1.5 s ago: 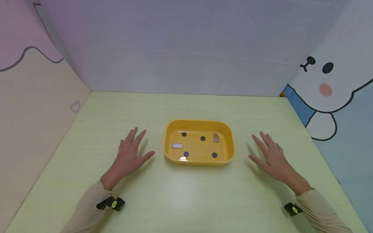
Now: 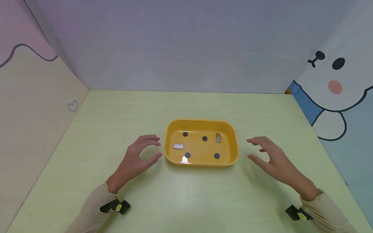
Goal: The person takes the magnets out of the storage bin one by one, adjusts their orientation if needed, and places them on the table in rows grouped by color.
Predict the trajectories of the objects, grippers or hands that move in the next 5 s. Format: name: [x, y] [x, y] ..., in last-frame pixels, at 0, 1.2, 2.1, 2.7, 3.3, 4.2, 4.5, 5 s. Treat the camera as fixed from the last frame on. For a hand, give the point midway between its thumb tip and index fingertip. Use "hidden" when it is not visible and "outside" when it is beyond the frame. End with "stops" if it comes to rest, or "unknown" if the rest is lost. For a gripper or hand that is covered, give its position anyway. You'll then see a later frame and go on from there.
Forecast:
left hand: [160, 151] [169, 163] stops
right hand: [247, 149] [235, 149] [227, 150] [222, 152] [219, 152] [215, 157] stops

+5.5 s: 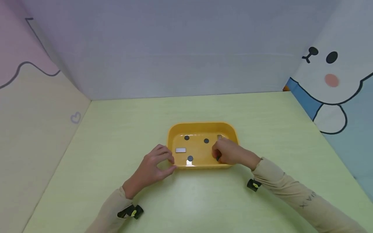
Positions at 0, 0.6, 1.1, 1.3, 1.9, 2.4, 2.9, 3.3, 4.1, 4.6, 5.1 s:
round dark gray magnet: [218, 158] [216, 157] [215, 157] [213, 157] [214, 153] [219, 150] [227, 145] [230, 142] [237, 136] [240, 132] [241, 130]
right hand: [218, 159] [214, 159] [212, 161] [211, 159] [212, 155] [218, 151] [226, 146] [230, 143] [237, 136] [239, 132] [240, 130]

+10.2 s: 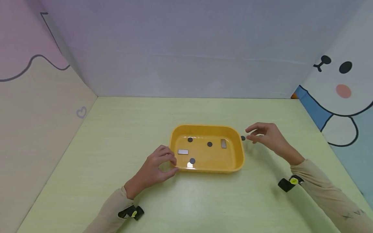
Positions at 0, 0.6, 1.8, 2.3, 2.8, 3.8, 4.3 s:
right hand: [245, 134] [241, 133] [229, 134] [224, 134] [220, 136] [213, 139] [210, 142]

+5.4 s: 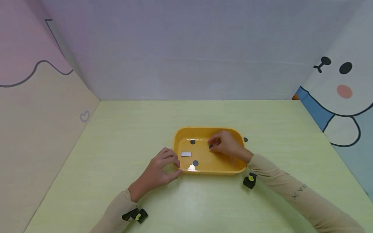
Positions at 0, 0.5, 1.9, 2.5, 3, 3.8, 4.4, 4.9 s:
round dark gray magnet: [211, 147] [212, 149] [210, 152] [209, 152] [209, 152] [213, 148] [222, 146] [228, 143]
right hand: [208, 147] [207, 150] [207, 154] [207, 154] [207, 152] [213, 147] [221, 144] [229, 141]

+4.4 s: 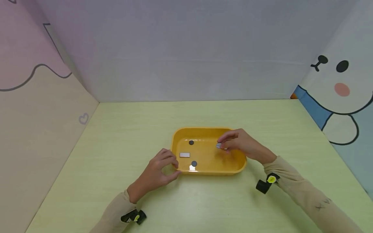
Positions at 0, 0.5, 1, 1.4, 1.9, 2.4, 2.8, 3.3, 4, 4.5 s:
round dark gray magnet: [219, 146] [226, 143] [237, 141] [244, 141] [250, 140] [252, 138] [252, 137] [253, 138] stops
right hand: [219, 144] [227, 141] [237, 139] [245, 139] [250, 138] [251, 137] [252, 135] [253, 136] stops

